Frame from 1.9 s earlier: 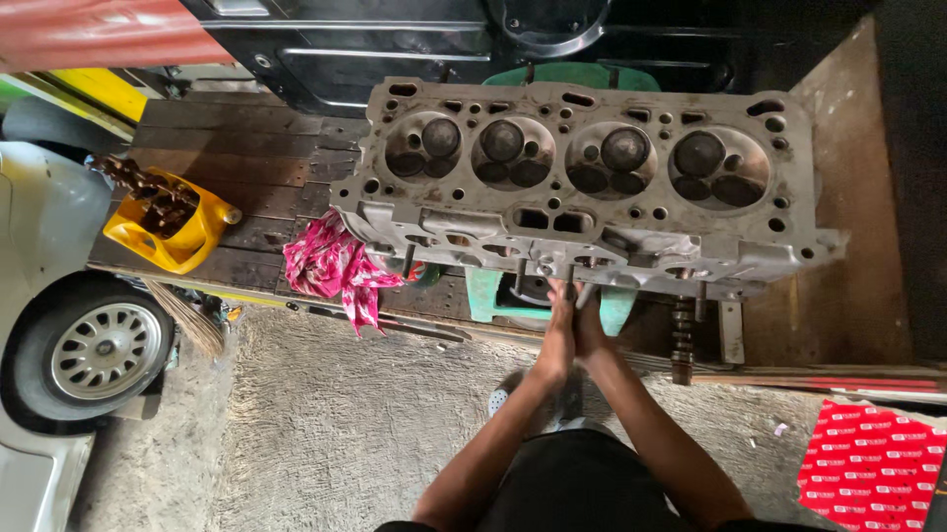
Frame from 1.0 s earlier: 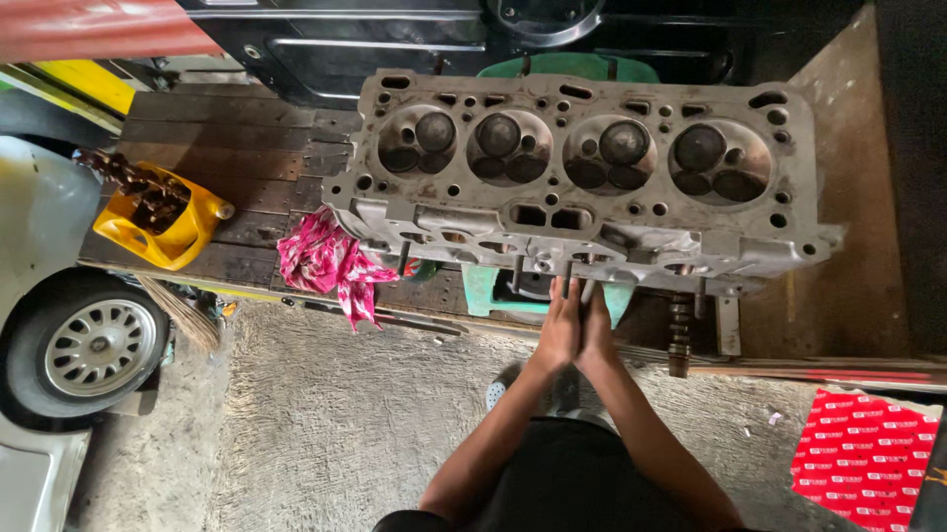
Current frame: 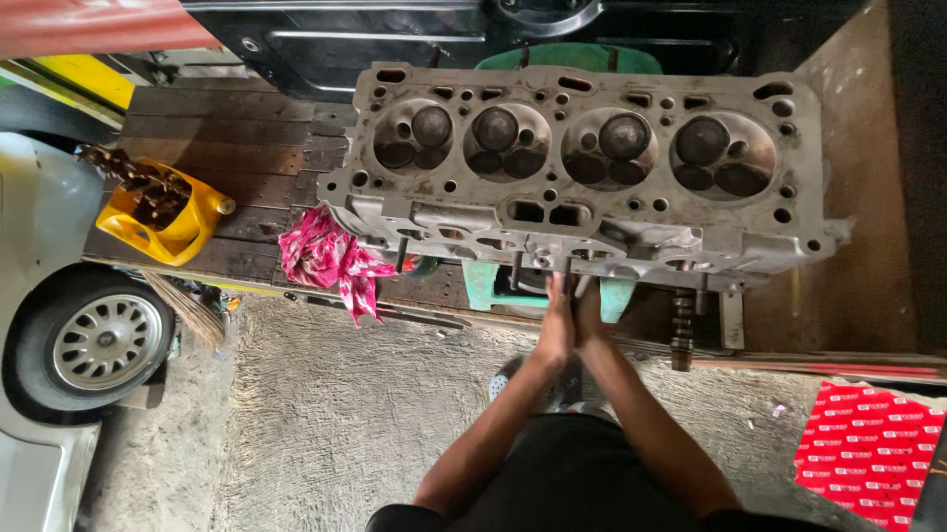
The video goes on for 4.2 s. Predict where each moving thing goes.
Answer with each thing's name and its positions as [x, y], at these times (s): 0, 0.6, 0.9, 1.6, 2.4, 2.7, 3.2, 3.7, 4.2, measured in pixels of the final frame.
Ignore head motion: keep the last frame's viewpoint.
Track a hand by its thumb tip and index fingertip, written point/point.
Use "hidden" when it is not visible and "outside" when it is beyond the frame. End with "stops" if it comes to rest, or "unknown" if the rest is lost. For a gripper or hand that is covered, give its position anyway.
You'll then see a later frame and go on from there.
left hand: [552, 281]/[556, 274] [536, 261]/[569, 255] [542, 271]/[558, 263] [545, 275]/[566, 267] [560, 289]/[558, 269] [561, 280]/[577, 269] [566, 298]/[566, 280] [546, 272]/[575, 269] [552, 276]/[575, 273]
right hand: [590, 269]/[560, 271] [578, 294]/[564, 285] [577, 275]/[552, 273] [581, 289]/[567, 277] [597, 278]/[570, 273] [587, 280]/[570, 269] [588, 265]/[559, 271] [586, 283]/[559, 289] [581, 284]/[557, 280]

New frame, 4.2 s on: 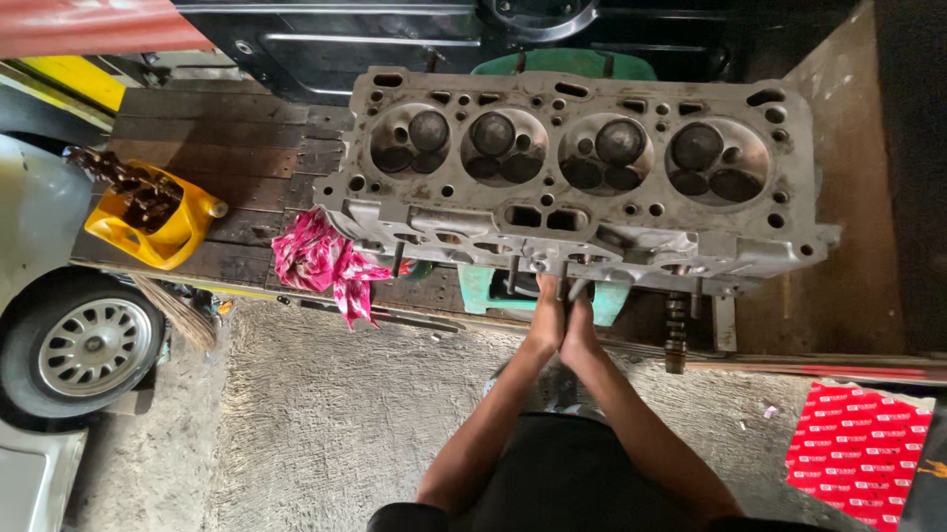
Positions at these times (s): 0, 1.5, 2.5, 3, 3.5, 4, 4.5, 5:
large round engine valve: [620, 142] [621, 144] [621, 138] [612, 141] [611, 145] [611, 142] [602, 152] [615, 148]
left hand: [548, 275]/[571, 272] [541, 288]/[554, 281] [556, 285]/[571, 279] [545, 262]/[561, 254] [551, 282]/[567, 278] [536, 269]/[567, 265] [536, 266]/[560, 264] [556, 299]/[558, 276]
right hand: [578, 283]/[553, 279] [582, 267]/[547, 271] [582, 268]/[551, 267] [574, 283]/[558, 274] [574, 260]/[548, 263] [566, 271]/[549, 269] [568, 295]/[553, 285] [554, 283]/[554, 271]

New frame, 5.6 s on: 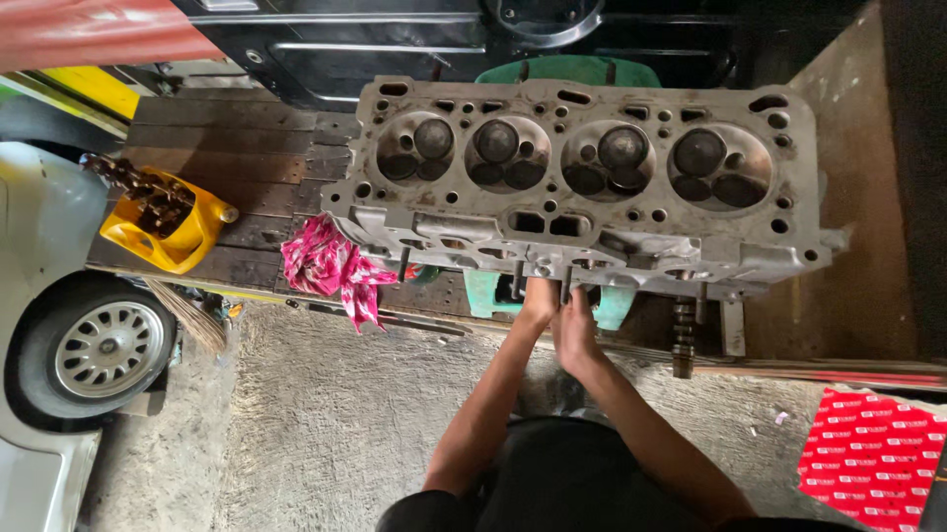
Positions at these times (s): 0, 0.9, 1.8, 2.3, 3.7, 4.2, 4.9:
left hand: [563, 260]/[568, 263] [540, 298]/[554, 274] [529, 290]/[550, 274] [531, 272]/[551, 262] [535, 290]/[549, 280] [527, 267]/[557, 261] [534, 285]/[531, 273]
right hand: [573, 286]/[554, 282] [563, 269]/[550, 263] [568, 287]/[553, 280] [571, 294]/[556, 284] [563, 288]/[548, 291] [567, 300]/[546, 301] [570, 284]/[546, 282]

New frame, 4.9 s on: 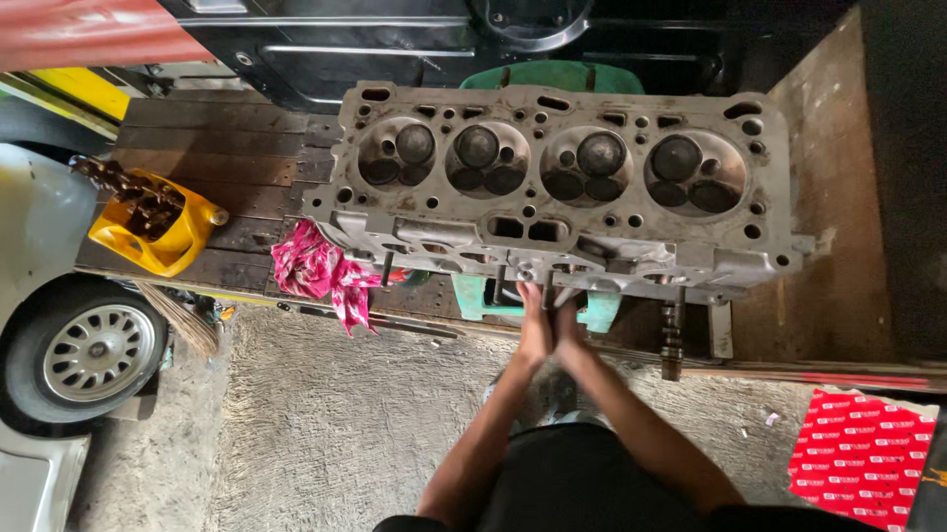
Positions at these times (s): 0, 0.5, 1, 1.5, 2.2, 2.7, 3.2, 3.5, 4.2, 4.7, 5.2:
left hand: [527, 288]/[524, 276] [518, 278]/[552, 278] [540, 306]/[556, 306] [523, 294]/[562, 283] [539, 309]/[539, 292] [539, 278]/[557, 270] [535, 286]/[566, 280] [526, 265]/[564, 263] [521, 291]/[544, 273] [525, 282]/[550, 275] [533, 315]/[546, 297]
right hand: [562, 287]/[539, 285] [566, 303]/[546, 295] [570, 280]/[539, 279] [570, 278]/[544, 279] [540, 293]/[542, 281] [578, 308]/[563, 295] [573, 287]/[546, 284] [573, 312]/[557, 297] [561, 279]/[544, 283] [562, 301]/[545, 300] [567, 275]/[547, 272]

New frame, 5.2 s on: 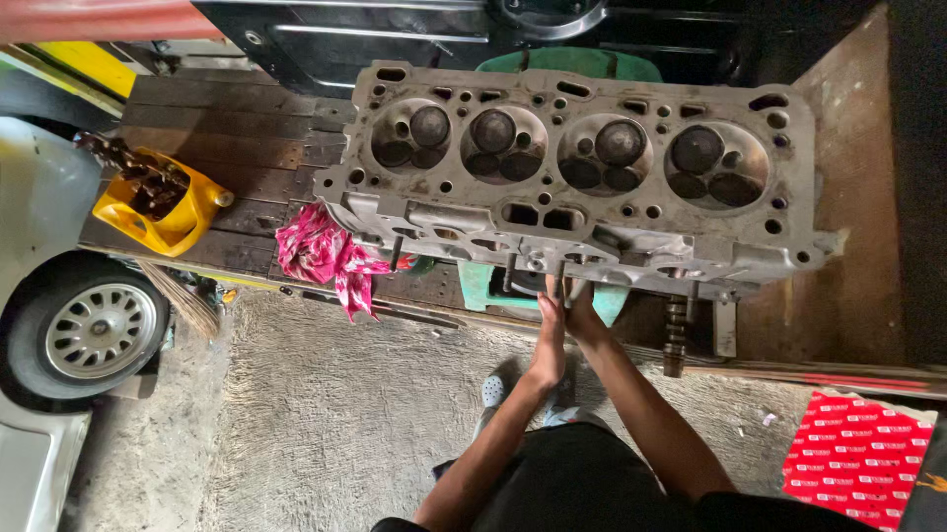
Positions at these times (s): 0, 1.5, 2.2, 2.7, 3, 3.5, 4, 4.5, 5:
left hand: [538, 302]/[551, 284] [564, 312]/[561, 282] [554, 285]/[569, 275] [559, 303]/[563, 283] [556, 293]/[565, 275] [544, 301]/[559, 283] [537, 275]/[569, 275] [544, 269]/[567, 271] [554, 287]/[559, 280]
right hand: [573, 263]/[553, 260] [588, 306]/[571, 282] [580, 288]/[560, 285] [550, 292]/[552, 279] [582, 280]/[560, 276] [574, 274]/[550, 273] [573, 295]/[553, 289] [574, 309]/[556, 300] [581, 279]/[561, 272]

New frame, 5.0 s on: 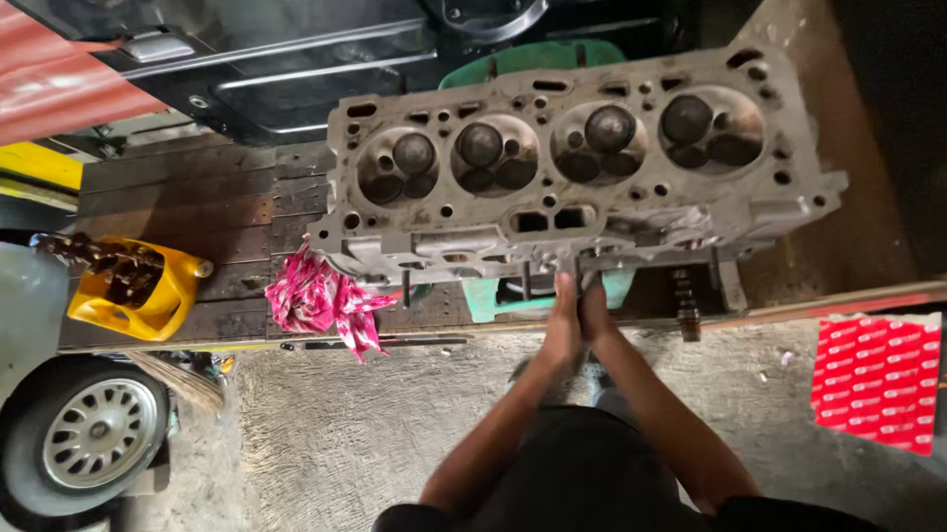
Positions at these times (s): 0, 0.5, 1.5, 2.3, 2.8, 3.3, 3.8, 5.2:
left hand: [563, 284]/[563, 276] [550, 285]/[583, 279] [548, 275]/[562, 258] [556, 280]/[555, 260] [551, 294]/[551, 273] [541, 265]/[557, 258] [535, 268]/[550, 260] [574, 288]/[572, 265]
right hand: [586, 269]/[564, 267] [582, 275]/[559, 285] [570, 274]/[557, 281] [569, 274]/[555, 285] [562, 269]/[550, 276] [571, 289]/[555, 295] [578, 275]/[548, 281] [590, 269]/[571, 261]

